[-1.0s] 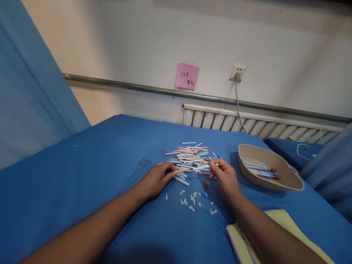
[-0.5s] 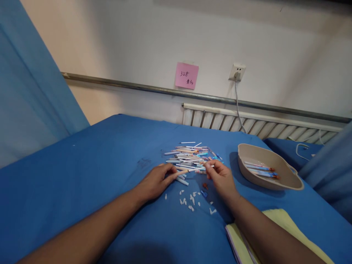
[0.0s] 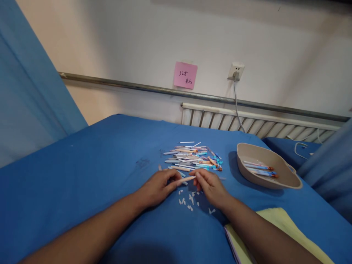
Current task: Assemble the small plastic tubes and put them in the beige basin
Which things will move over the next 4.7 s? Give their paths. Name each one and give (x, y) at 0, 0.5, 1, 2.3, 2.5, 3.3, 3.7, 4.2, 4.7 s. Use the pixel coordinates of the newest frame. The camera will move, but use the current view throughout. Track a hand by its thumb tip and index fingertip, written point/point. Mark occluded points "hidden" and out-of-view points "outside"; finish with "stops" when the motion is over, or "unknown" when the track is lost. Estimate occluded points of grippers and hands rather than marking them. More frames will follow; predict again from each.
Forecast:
peach pen barrel: (186, 180) (182, 178) (178, 187) stops
thin white pen refill: (198, 170) (199, 171) (198, 165) (192, 164) (192, 164) (192, 164) (192, 165) stops
left hand: (182, 182)/(182, 184) (180, 181)/(180, 184) (177, 177)/(181, 172) (178, 170)/(182, 167) (177, 171)/(182, 167) stops
right hand: (197, 173)/(190, 176) (203, 165)/(199, 171) (203, 163)/(200, 165) (201, 165)/(198, 164) (202, 165)/(198, 164) (200, 164)/(197, 164) (201, 165)/(197, 164) (199, 165)/(196, 165) (198, 164)/(196, 165)

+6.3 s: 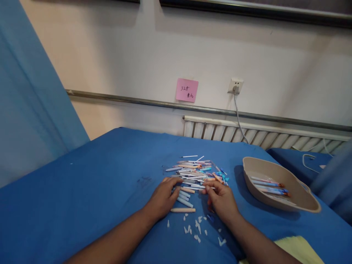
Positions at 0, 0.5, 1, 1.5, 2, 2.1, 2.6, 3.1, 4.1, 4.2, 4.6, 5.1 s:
peach pen barrel: (184, 210) (184, 210) (184, 210) (184, 210) (184, 210) (184, 210) (184, 210) (189, 209) (181, 183) stops
thin white pen refill: (198, 186) (198, 189) (198, 190) (196, 192) (195, 199) (195, 200) (196, 203) (201, 185) (206, 182) stops
left hand: (180, 189)/(186, 183) (184, 189)/(186, 191) (184, 190)/(185, 195) (185, 194)/(185, 194) (187, 197)/(187, 196) (187, 198)/(187, 196) (190, 198)/(188, 199) (191, 206)/(191, 197) (183, 186)/(180, 185) stops
right hand: (206, 185)/(203, 185) (206, 187)/(203, 188) (206, 189)/(202, 188) (202, 194)/(199, 196) (198, 202)/(198, 207) (198, 202)/(197, 211) (196, 205)/(198, 210) (205, 192)/(204, 199) (213, 184)/(211, 190) stops

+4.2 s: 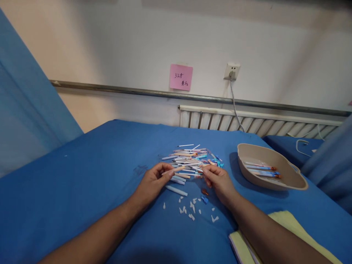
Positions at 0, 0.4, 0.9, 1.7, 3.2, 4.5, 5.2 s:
peach pen barrel: (174, 170) (174, 171) (173, 171) (183, 189) (149, 154) (175, 169) (177, 177)
thin white pen refill: (198, 168) (197, 168) (197, 168) hidden (149, 142) (184, 160) (194, 176)
translucent pink tube: hidden hidden hidden hidden hidden (204, 175) (205, 183)
left hand: (175, 172)/(173, 172) (175, 173)/(174, 172) (174, 173)/(173, 172) (187, 192)/(187, 192) (153, 155)/(153, 157) (178, 174)/(177, 173) (180, 181)/(182, 178)
right hand: (204, 169)/(203, 176) (203, 170)/(202, 176) (202, 170)/(201, 175) (198, 183)/(190, 172) (213, 166)/(211, 165) (212, 180)/(208, 179) (213, 177)/(215, 181)

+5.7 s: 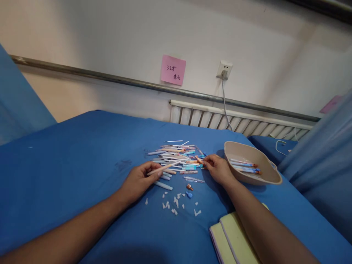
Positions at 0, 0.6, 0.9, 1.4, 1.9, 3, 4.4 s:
peach pen barrel: (159, 169) (160, 171) (161, 171) (160, 172) (161, 173) (161, 173) (164, 181)
translucent light blue tube: hidden hidden hidden (191, 161) (188, 168) (189, 168) (183, 180)
left hand: (163, 172)/(163, 172) (164, 173)/(164, 173) (164, 174)/(165, 173) (164, 175)/(164, 174) (164, 175)/(165, 176) (164, 176)/(165, 176) (169, 183)/(169, 185)
right hand: (205, 162)/(202, 162) (193, 173)/(192, 173) (196, 175)/(195, 174) (196, 164)/(195, 167) (194, 167)/(193, 171) (196, 166)/(193, 170) (183, 183)/(180, 179)

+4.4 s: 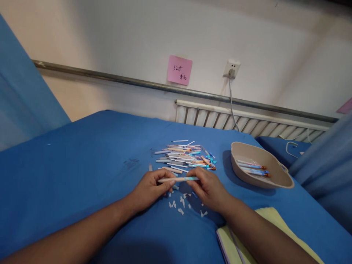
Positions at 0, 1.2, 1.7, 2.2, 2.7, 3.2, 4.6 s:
peach pen barrel: (171, 180) (174, 178) (173, 184) (164, 165) (151, 158) (155, 162) (151, 157)
translucent light blue tube: (190, 179) (192, 178) (191, 182) (171, 153) (157, 146) (163, 151) (157, 148)
small blue cap: (195, 194) (195, 194) (195, 194) (195, 194) (201, 181) (207, 169) hidden
left hand: (176, 182)/(176, 183) (177, 183)/(174, 179) (178, 187)/(181, 182) (168, 168)/(167, 169) (160, 162)/(158, 161) (166, 164)/(163, 164) (161, 157)/(160, 157)
right hand: (190, 182)/(187, 178) (191, 183)/(188, 180) (189, 187)/(185, 180) (200, 176)/(199, 179) (198, 198)/(196, 193) (205, 171)/(205, 173) (209, 175)/(208, 174)

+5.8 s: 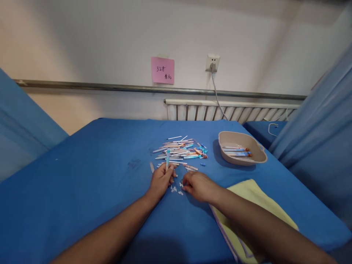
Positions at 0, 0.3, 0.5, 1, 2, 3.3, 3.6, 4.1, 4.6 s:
peach pen barrel: (167, 166) (168, 166) (168, 168) (169, 171) (175, 175) (176, 175) (176, 176) (175, 174) (173, 169)
translucent light blue tube: (168, 155) (170, 156) (171, 157) (172, 162) (183, 168) (184, 167) (184, 169) (182, 167) (178, 162)
small white plastic plug: hidden hidden hidden (183, 176) (191, 161) (190, 163) hidden hidden hidden
left hand: (175, 167)/(177, 168) (177, 165)/(177, 169) (176, 166)/(177, 169) (177, 169)/(177, 173) (180, 174)/(178, 181) (180, 174)/(180, 181) (180, 175)/(179, 184) (180, 172)/(180, 180) (176, 168)/(179, 173)
right hand: (185, 188)/(184, 185) (183, 187)/(182, 187) (181, 187)/(180, 185) (183, 177)/(183, 178) (194, 159)/(192, 160) (192, 162)/(190, 163) (189, 163)/(191, 166) (190, 164)/(185, 160) (202, 155)/(198, 152)

